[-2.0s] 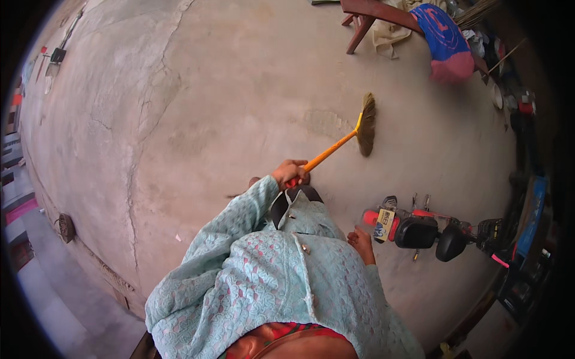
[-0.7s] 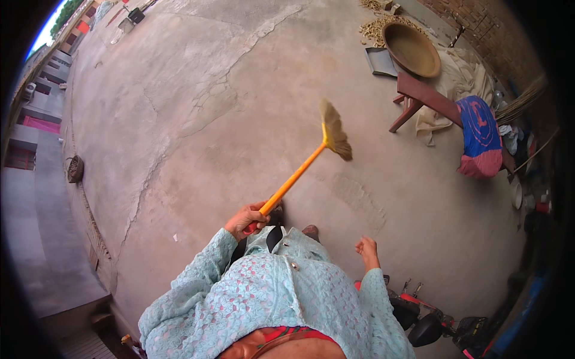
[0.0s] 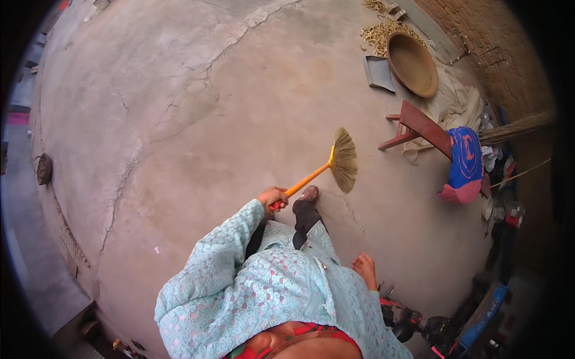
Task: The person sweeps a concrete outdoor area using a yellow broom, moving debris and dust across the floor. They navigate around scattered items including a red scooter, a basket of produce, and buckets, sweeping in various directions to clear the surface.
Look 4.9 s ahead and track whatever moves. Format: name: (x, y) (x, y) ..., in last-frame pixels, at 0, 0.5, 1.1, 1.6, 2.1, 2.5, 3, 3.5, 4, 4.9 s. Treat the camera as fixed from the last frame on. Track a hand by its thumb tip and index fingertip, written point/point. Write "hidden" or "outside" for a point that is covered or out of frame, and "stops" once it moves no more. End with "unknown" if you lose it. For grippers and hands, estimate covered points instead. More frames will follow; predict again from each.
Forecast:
yellow-handled straw broom: (317, 172) (247, 130) (292, 73) (294, 67) (233, 43) (295, 13) (312, 36) (220, 20) outside (229, 18)
left hand: (288, 201)/(290, 195) (243, 188)/(237, 175) (277, 138)/(272, 126) (278, 98)/(278, 97) (246, 82)/(234, 79) (281, 50)/(274, 48) (300, 55)/(290, 58) (243, 43)/(230, 46) (254, 12)/(255, 12) (205, 43)/(205, 49)
right hand: (360, 256)/(359, 252) (367, 192)/(364, 189) (355, 123)/(351, 120) (378, 123)/(377, 124) (367, 96)/(364, 98) (376, 113)/(373, 114) (377, 92)/(373, 95) (328, 29)/(324, 31) (291, 15)/(295, 28) (233, 18)/(233, 17)

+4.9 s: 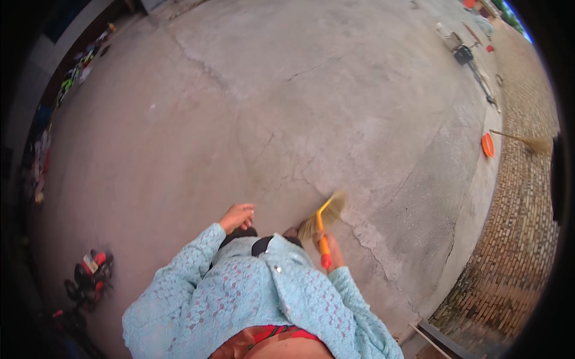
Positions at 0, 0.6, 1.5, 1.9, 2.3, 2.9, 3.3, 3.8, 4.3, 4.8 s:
yellow-handled straw broom: (322, 229) (279, 191) (253, 142) (193, 181) (237, 154) (227, 116) (184, 148) (203, 100) (149, 121) (197, 71)
left hand: (252, 213)/(255, 209) (203, 230)/(204, 226) (209, 251)/(210, 247) (205, 249)/(207, 247) (199, 254)/(202, 254) (198, 249)/(202, 249) (199, 245)/(200, 244) (177, 221)/(181, 222) (168, 224)/(173, 226) (163, 198)/(167, 202)
right hand: (320, 233)/(322, 234) (309, 235)/(306, 222) (274, 168)/(275, 154) (224, 186)/(218, 186) (265, 149)/(261, 152) (255, 131)/(249, 129) (204, 141)/(202, 145) (215, 100)/(213, 103) (165, 113)/(164, 115) (211, 64)/(209, 66)

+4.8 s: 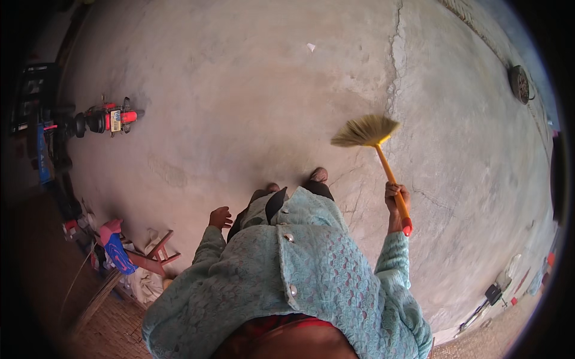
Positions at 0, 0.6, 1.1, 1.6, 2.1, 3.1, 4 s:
yellow-handled straw broom: (384, 162) (349, 86) (309, 73) (383, 71) (300, 33) (403, 53) (385, 12)
left hand: (228, 211)/(228, 208) (233, 179)/(235, 182) (220, 145)/(221, 144) (234, 125)/(235, 125) (221, 150)/(222, 152) (248, 96)/(247, 97) (269, 39)/(269, 43)
right hand: (397, 186)/(394, 183) (362, 130)/(363, 115) (336, 92)/(331, 89) (386, 92)/(386, 86) (317, 48)/(312, 47) (417, 97)/(413, 85) (408, 25)/(402, 25)

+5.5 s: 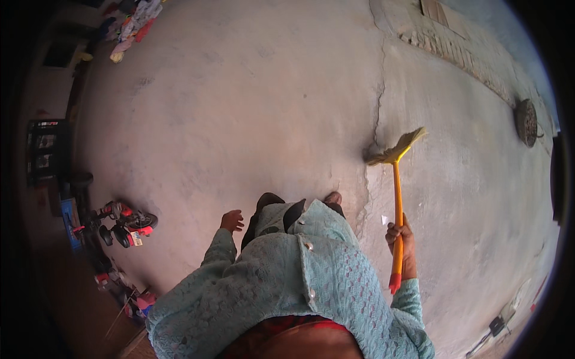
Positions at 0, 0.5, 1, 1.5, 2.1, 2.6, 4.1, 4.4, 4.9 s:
yellow-handled straw broom: (398, 188) (317, 104) (386, 96) (359, 50) (452, 99) (430, 57) (487, 84) (488, 86) (503, 107)
left hand: (241, 214)/(241, 211) (252, 197)/(254, 199) (255, 148)/(259, 149) (258, 139)/(259, 141) (283, 95)/(282, 97) (306, 74)/(305, 76) unknown
right hand: (398, 227)/(401, 210) (344, 128)/(341, 119) (398, 114)/(394, 110) (378, 74)/(374, 69) (458, 118)/(455, 114) (441, 80)/(439, 78) (487, 92)/(486, 94) (489, 99)/(486, 102) (504, 114)/(502, 120)

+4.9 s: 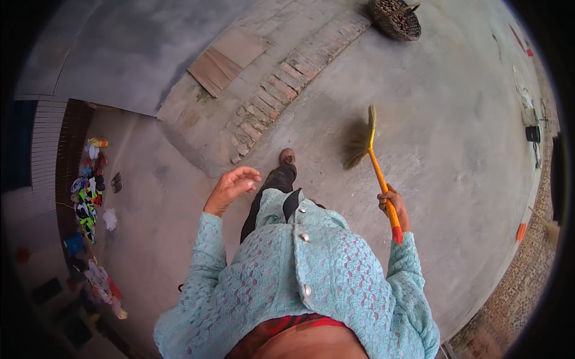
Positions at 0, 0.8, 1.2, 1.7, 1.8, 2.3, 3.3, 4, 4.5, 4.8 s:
yellow-handled straw broom: (376, 166) (354, 100) (411, 86) (388, 113) (398, 111) (402, 57) (383, 187) (430, 100) (414, 183) (376, 196)
left hand: (252, 181)/(258, 174) (272, 125)/(272, 123) (291, 121)/(289, 117) (320, 81)/(320, 79) (321, 74)/(321, 72) (312, 55)/(313, 55) (320, 48)/(320, 51) (330, 39)/(330, 42) (313, 45)/(313, 47) (313, 40)/(314, 44)
right hand: (382, 196)/(385, 183) (375, 115)/(369, 111) (410, 110)/(411, 104) (405, 135)/(398, 131) (409, 130)/(404, 128) (402, 77)/(403, 78) (359, 184)/(357, 186) (419, 105)/(417, 106) (388, 177)/(387, 180) (375, 192)/(374, 193)

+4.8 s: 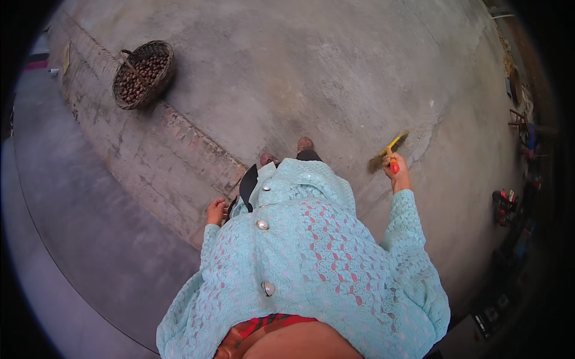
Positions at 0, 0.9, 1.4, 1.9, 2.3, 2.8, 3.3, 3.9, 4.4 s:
yellow-handled straw broom: (391, 154) (405, 112) (403, 94) (402, 33) (455, 59) (452, 90) (418, 19) (468, 66) (431, 11)
small white paper scrap: (431, 103) (431, 103) (431, 103) (431, 103) (431, 103) (428, 67) (417, 16) (428, 15) hidden
left hand: (223, 203)/(225, 199) (230, 180)/(232, 177) (244, 191)/(243, 189) (280, 124)/(280, 124) (312, 41)/(311, 42) (297, 76)/(296, 78) (320, 39)/(317, 42) (338, 40)/(334, 42) (364, 36)/(361, 37)
right hand: (387, 155)/(387, 155) (403, 152)/(403, 143) (394, 101)/(395, 102) (422, 68)/(411, 57) (465, 106)/(463, 98) (446, 95)/(446, 95) (441, 56)/(430, 49) (464, 80)/(463, 78) (442, 33)/(434, 26)

